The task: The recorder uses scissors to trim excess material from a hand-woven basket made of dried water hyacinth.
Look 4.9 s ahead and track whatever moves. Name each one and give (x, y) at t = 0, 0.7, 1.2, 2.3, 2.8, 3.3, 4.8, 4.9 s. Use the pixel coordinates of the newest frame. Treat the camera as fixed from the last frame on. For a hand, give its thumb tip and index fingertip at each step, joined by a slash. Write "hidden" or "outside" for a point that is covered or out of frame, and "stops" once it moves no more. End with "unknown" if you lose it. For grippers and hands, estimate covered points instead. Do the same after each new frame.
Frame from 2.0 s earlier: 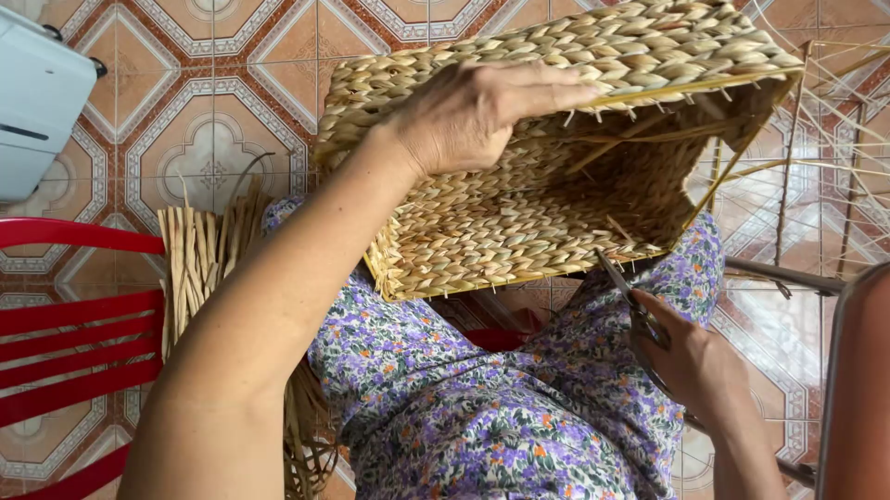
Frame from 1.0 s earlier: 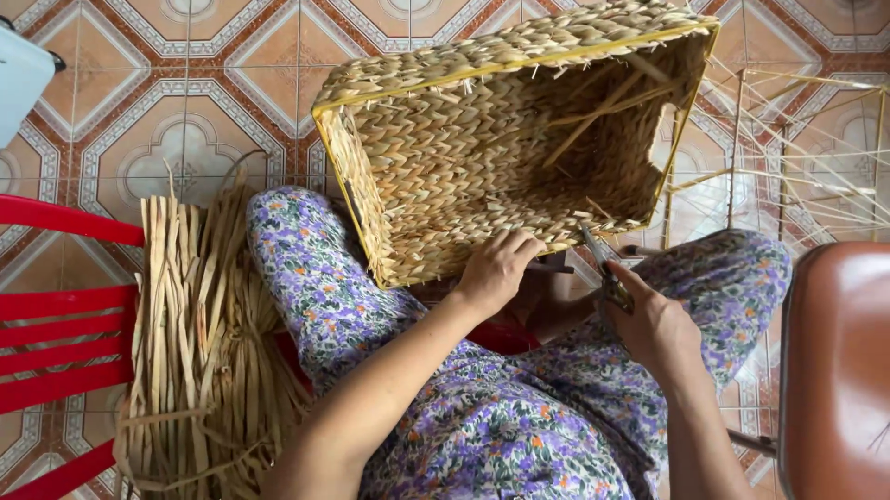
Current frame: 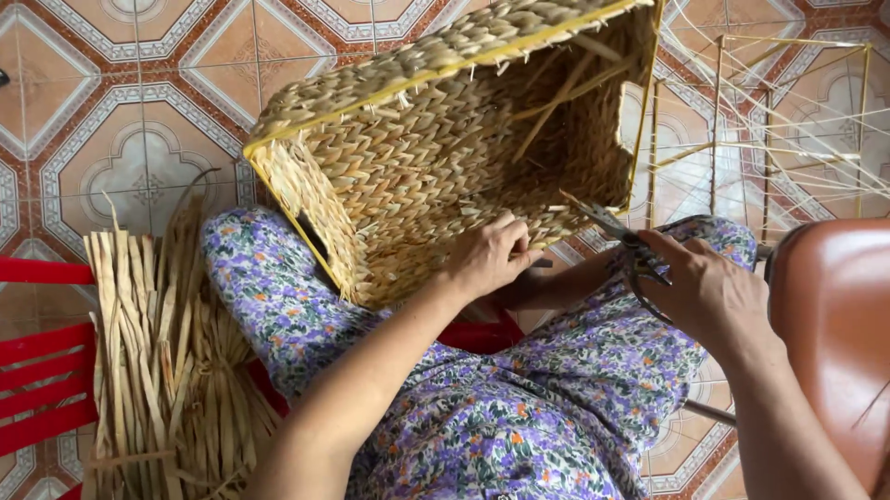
woven water hyacinth basket: (456, 150) (461, 153) (468, 152) (472, 157) (472, 154) (476, 157) stops
metal scissors: (626, 243) (619, 238) (624, 248) (620, 248) (595, 243) (570, 244) (585, 210) (586, 209)
left hand: (541, 254)/(518, 249) (582, 200)/(574, 199) (539, 193)/(539, 188) (541, 197)/(539, 201) (537, 203)/(529, 208) (526, 191)/(525, 199) (540, 182)/(531, 177) (540, 181)/(533, 176)
right hand: (635, 285)/(643, 234) (622, 275)/(628, 227) (631, 282)/(633, 237) (630, 283)/(628, 234) (608, 274)/(606, 229) (586, 274)/(578, 233) (590, 241)/(599, 199) (587, 243)/(599, 199)

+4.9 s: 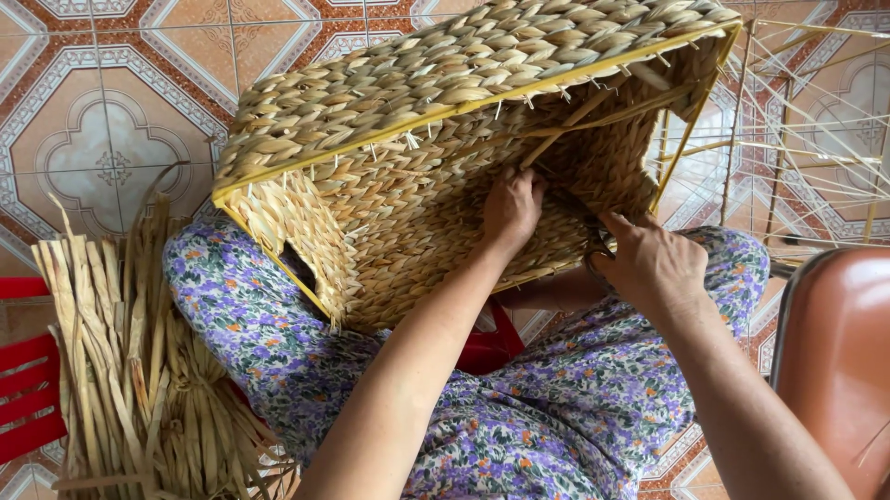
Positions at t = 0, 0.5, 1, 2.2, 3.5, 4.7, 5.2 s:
metal scissors: (591, 225) (580, 228) (592, 238) (584, 283) (608, 299) (599, 284) (559, 220)
left hand: (541, 185)/(534, 179) (530, 172)/(521, 172) (527, 175)/(524, 172) (521, 238)/(518, 237) (530, 248)/(523, 252) (477, 197)/(471, 213) (460, 195)/(458, 206)
right hand: (591, 262)/(605, 214) (579, 260)/(590, 216) (587, 270)/(602, 225) (600, 316)/(589, 266) (625, 340)/(618, 280) (609, 317)/(606, 269) (556, 246)/(561, 207)

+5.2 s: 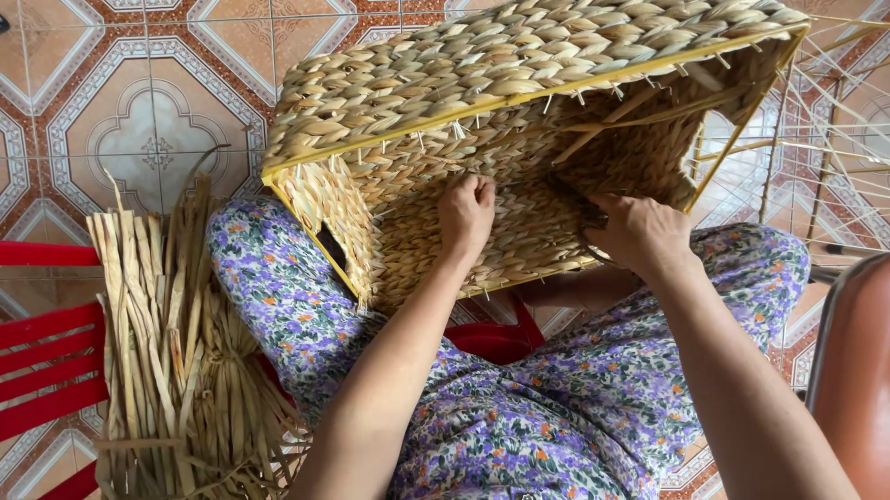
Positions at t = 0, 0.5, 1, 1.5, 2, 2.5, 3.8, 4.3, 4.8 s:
metal scissors: (590, 208) (589, 210) (564, 219) (553, 218) (546, 219) (544, 222) (544, 217) (539, 216) (555, 216)
left hand: (489, 181)/(486, 192) (511, 185)/(507, 185) (494, 197)/(483, 197) (501, 189)/(493, 191) (500, 186)/(493, 190) (493, 175)/(492, 180) (497, 185)/(495, 187) (494, 182)/(493, 183) (483, 193)/(482, 192)
right hand: (585, 234)/(592, 195) (584, 236)/(594, 195) (576, 251)/(567, 203) (560, 242)/(554, 206) (555, 245)/(552, 208) (553, 247)/(549, 212) (550, 244)/(546, 204) (546, 244)/(541, 203) (566, 244)/(557, 199)

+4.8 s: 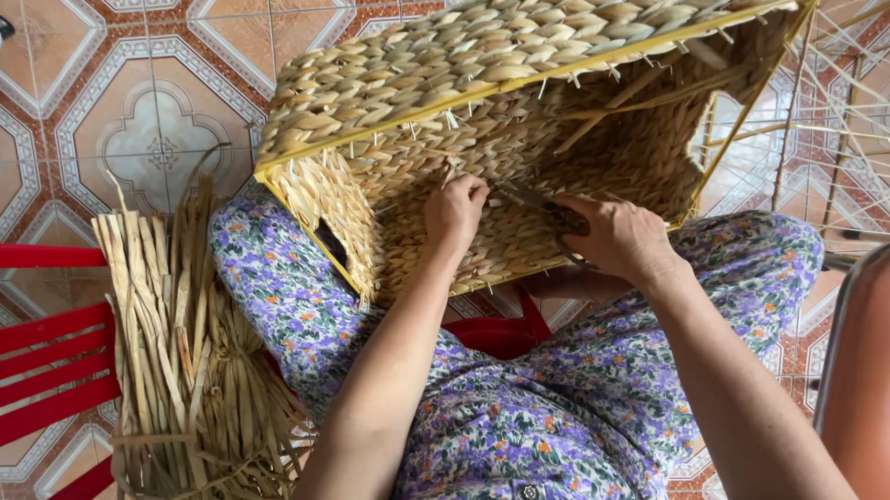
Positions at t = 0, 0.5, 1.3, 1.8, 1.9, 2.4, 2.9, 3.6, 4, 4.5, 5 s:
woven water hyacinth basket: (517, 139) (527, 143) (534, 141) (534, 142) (531, 139) (520, 138) (524, 141) (527, 144) (532, 136) stops
metal scissors: (556, 212) (548, 212) (536, 215) (526, 211) (529, 214) (570, 229) (560, 226) (559, 242) stops
left hand: (484, 190)/(483, 189) (485, 188)/(484, 191) (486, 189)/(487, 199) (488, 186)/(488, 192) (487, 192)/(486, 198) (498, 203)/(493, 203) (505, 195)/(497, 193) (431, 184)/(428, 188) (432, 230)/(437, 230) (400, 208)/(408, 214) (405, 223)/(407, 227)
right hand: (567, 241)/(557, 195) (559, 241)/(549, 198) (546, 239)/(536, 204) (538, 233)/(541, 217) (538, 238)/(528, 202) (581, 260)/(576, 212) (574, 256)/(566, 213) (567, 268)/(560, 226) stops

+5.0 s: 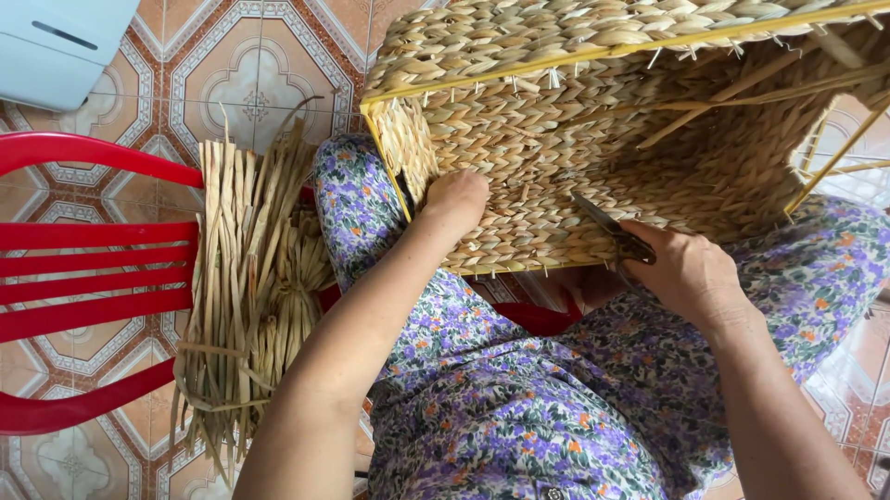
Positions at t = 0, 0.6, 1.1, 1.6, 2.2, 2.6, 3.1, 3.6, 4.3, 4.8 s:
metal scissors: (620, 235) (619, 234) (610, 247) (533, 268) (513, 270) (526, 285) (563, 279) stops
left hand: (469, 196)/(469, 201) (477, 187)/(477, 200) (462, 226)/(465, 232) (458, 226)/(463, 232) (458, 228)/(464, 229) (468, 207)/(470, 204) (493, 167)/(492, 175) (536, 189)/(521, 188) (505, 167)/(510, 178) (518, 178)/(520, 186)
right hand: (626, 266)/(627, 221) (624, 264)/(624, 219) (614, 273)/(618, 224) (539, 294)/(530, 245) (517, 295)/(507, 247) (540, 316)/(525, 262) (574, 309)/(561, 258) stops

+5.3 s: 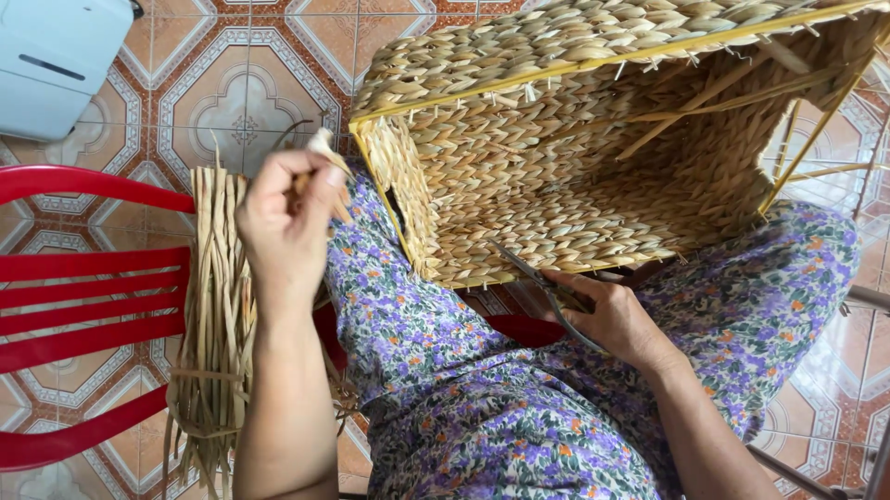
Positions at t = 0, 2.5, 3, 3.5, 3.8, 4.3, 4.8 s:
woven water hyacinth basket: (598, 136) hidden hidden (533, 120) (536, 123) (538, 130) (538, 132)
metal scissors: (552, 289) (660, 301) (652, 302) (648, 301) (639, 289) (664, 294) (650, 285)
right hand: (558, 314)/(547, 268) (658, 336)/(670, 285) (652, 338)/(665, 292) (648, 333)/(655, 288) (644, 321)/(650, 274) (657, 335)/(676, 286) (653, 321)/(660, 278)

